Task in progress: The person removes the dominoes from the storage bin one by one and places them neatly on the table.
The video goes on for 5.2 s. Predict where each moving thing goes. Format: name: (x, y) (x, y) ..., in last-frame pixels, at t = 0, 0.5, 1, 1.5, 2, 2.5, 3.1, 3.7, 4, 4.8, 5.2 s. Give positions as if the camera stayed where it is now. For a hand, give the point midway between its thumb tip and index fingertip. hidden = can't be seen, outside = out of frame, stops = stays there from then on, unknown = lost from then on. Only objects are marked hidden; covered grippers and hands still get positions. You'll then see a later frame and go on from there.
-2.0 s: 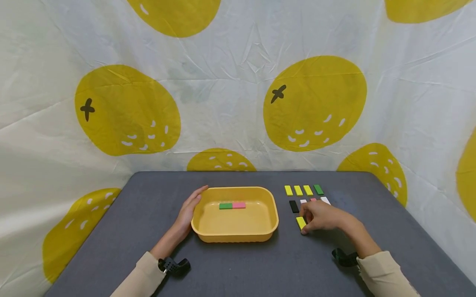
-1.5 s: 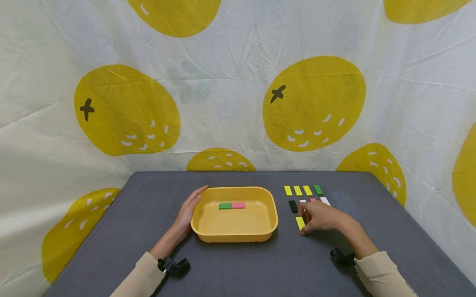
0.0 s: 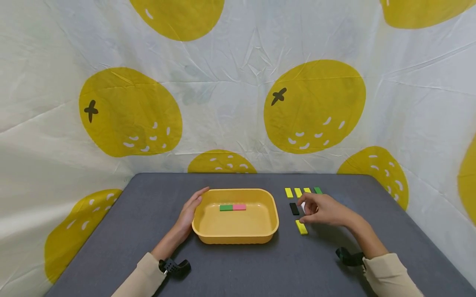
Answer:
pink domino: (239, 207) (239, 207) (239, 207) (239, 207) (238, 207) (238, 211) (238, 213) (238, 214) (240, 210) (262, 203) (285, 205)
right hand: (305, 215) (288, 209) (257, 202) (243, 205) (243, 208) (246, 213) (241, 216) (242, 217) (245, 213) (267, 207) (290, 209)

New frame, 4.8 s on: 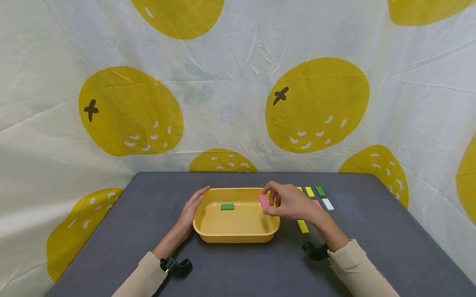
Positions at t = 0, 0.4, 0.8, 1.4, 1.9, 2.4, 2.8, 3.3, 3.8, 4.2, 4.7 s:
pink domino: (264, 202) (287, 204) (297, 207) (307, 212) (314, 219) (314, 223) stops
right hand: (269, 206) (292, 208) (303, 211) (313, 215) (319, 222) (320, 225) (321, 227) (321, 227) (322, 222) (320, 216) (313, 212)

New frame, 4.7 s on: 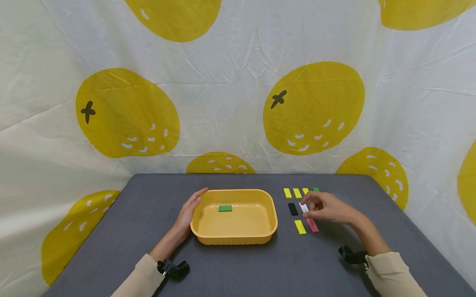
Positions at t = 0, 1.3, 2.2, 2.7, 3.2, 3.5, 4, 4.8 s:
green domino: (225, 208) (225, 208) (225, 208) (227, 211) (227, 213) (227, 213) (227, 211) (245, 205)
right hand: (310, 212) (247, 203) (231, 210) (235, 215) (229, 215) (231, 216) (231, 215) (249, 208)

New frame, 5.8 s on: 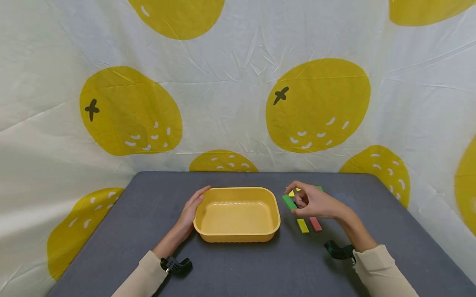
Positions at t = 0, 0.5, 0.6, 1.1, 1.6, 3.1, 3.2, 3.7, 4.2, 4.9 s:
green domino: (289, 202) (306, 203) (309, 203) (323, 209) (329, 216) (327, 221) stops
right hand: (294, 206) (311, 206) (315, 206) (329, 211) (334, 218) (333, 223) stops

